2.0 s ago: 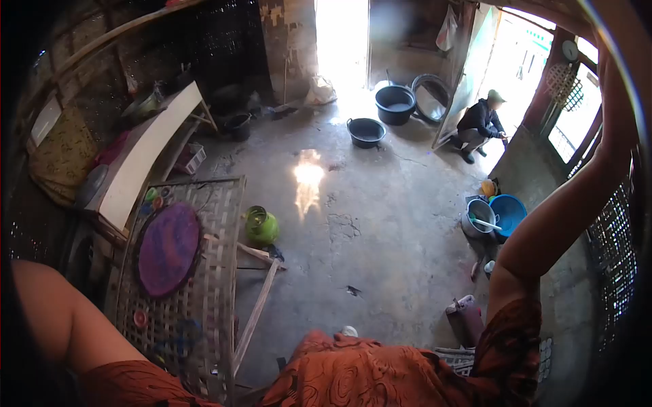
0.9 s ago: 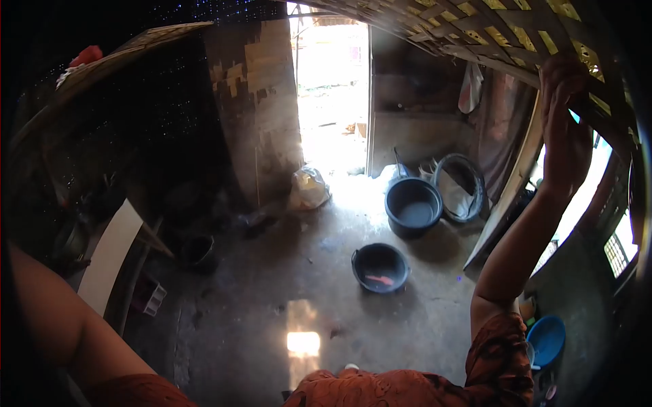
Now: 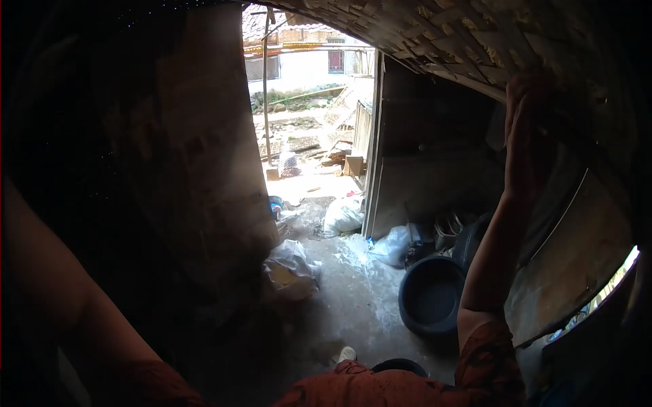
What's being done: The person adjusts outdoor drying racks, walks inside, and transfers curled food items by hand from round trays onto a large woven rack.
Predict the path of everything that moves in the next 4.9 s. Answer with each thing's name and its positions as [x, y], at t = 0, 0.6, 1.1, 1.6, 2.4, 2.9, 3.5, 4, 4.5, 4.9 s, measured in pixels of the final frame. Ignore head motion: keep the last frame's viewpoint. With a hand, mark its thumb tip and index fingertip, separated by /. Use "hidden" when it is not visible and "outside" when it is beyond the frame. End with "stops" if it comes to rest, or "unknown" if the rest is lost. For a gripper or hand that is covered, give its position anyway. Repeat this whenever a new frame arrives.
large rectangular woven bamboo rack: [479, 41] [360, 40] [348, 50] [347, 57] [345, 54] hidden hidden hidden [347, 50] [347, 48]
left hand: [553, 111]/[554, 89] [389, 48]/[381, 41] [364, 53]/[358, 48] [353, 55]/[349, 52] [346, 52]/[346, 51] [346, 50]/[346, 48] unknown
right hand: [560, 112]/[543, 72] [391, 54]/[382, 43] [365, 50]/[359, 46] [353, 52]/[349, 49] [350, 51]/[348, 49] [356, 47]/[354, 46] unknown

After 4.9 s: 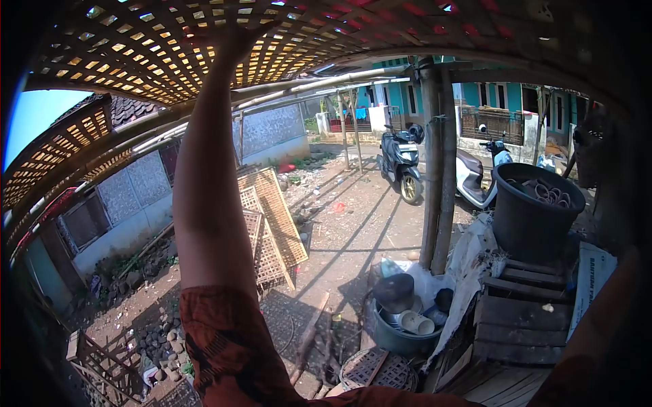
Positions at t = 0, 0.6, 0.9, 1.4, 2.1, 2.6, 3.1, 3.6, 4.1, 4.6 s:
large rectangular woven bamboo rack: [285, 33] [228, 58] [227, 64] [229, 67] [243, 89] hidden hidden hidden hidden hidden
left hand: [274, 26]/[237, 12] [246, 100]/[216, 80] [161, 23]/outside [178, 56]/[187, 30] [215, 107]/[217, 76] [293, 113]/[291, 89] [587, 290]/[591, 270] unknown

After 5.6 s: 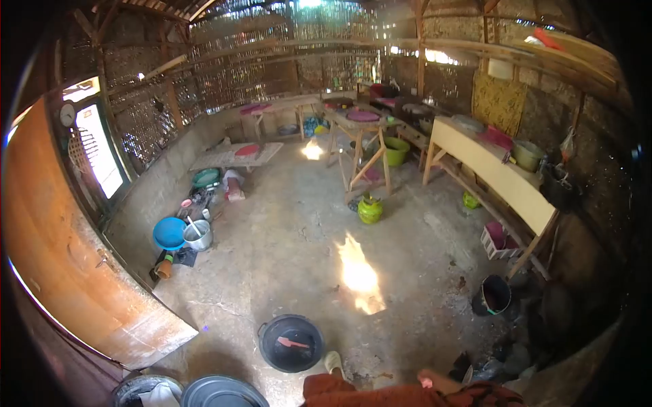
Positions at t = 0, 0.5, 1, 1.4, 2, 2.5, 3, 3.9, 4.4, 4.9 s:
round dark woven tray: [337, 102] [337, 102] [337, 102] [337, 102] [337, 102] [336, 101] [322, 88] [289, 104] stops

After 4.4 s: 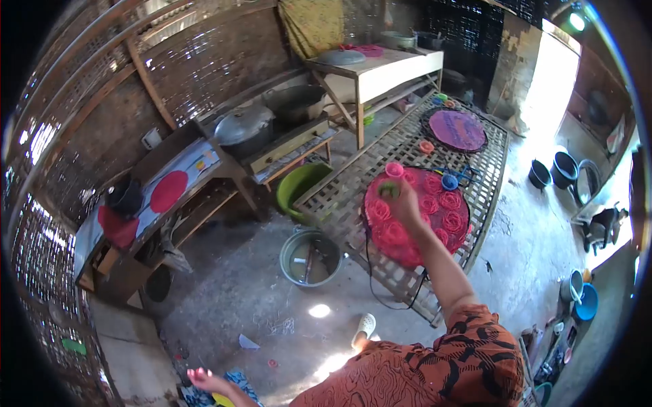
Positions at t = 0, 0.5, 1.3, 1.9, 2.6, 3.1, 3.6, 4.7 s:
small open tin can: [432, 248] [432, 248] [434, 248] [436, 248] outside outside hidden hidden
small yellow-green cup: [388, 190] [402, 154] hidden hidden hidden hidden hidden hidden
left hand: [199, 373]/[190, 372] [358, 236]/[359, 219] [366, 204]/[370, 191] [365, 198]/[370, 193] [383, 231]/[390, 218] [459, 343]/[474, 334] [466, 294]/[480, 279] [559, 282]/[557, 275]
right hand: [384, 203]/[385, 187] [397, 157]/[401, 149] [416, 145]/[423, 132] [423, 239]/[442, 224] outside outside outside [577, 251]/[572, 257]

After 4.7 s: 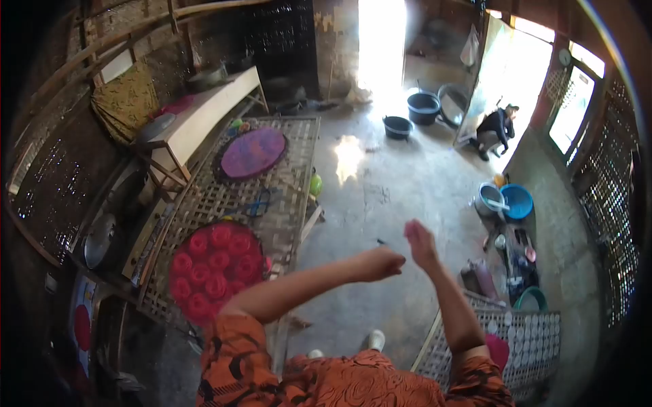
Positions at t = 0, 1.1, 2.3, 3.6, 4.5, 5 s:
left hand: [402, 276]/[393, 270] [372, 168]/[363, 166] [498, 138]/[492, 134] [383, 177]/[384, 175] [364, 143]/[362, 143] [536, 246]/[532, 241]
right hand: [414, 223]/[412, 233] [431, 239]/[427, 238] [379, 173]/[371, 162] [480, 223]/[474, 221] [478, 260]/[477, 257] [430, 155]/[427, 157]

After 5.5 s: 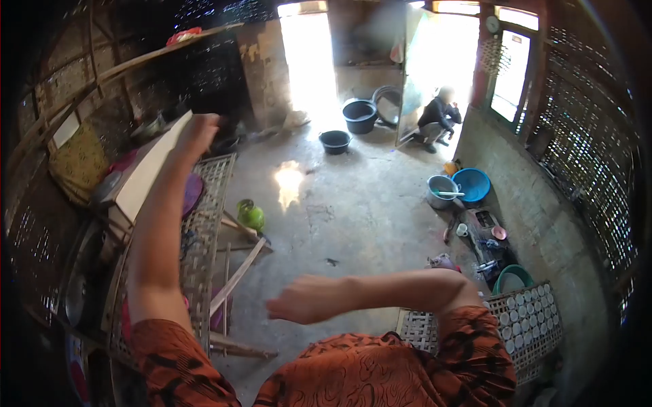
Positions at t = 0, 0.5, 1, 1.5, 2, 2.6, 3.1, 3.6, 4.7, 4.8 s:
left hand: [219, 129]/[215, 129] [277, 267]/[284, 262] [244, 110]/[244, 108] [323, 291]/[320, 280] [275, 266]/[299, 259] [285, 272]/[310, 266] [275, 274]/[302, 266] [304, 293]/[291, 267] [307, 298]/[301, 277] [303, 299]/[296, 280]
right hand: [276, 314]/[286, 307] [334, 170]/[343, 170] [232, 298]/[239, 291] [263, 226]/[263, 218] [311, 288]/[304, 284] [319, 302]/[302, 289] [319, 303]/[304, 297] [322, 286]/[312, 273] [311, 297]/[316, 278] [313, 291]/[318, 273]

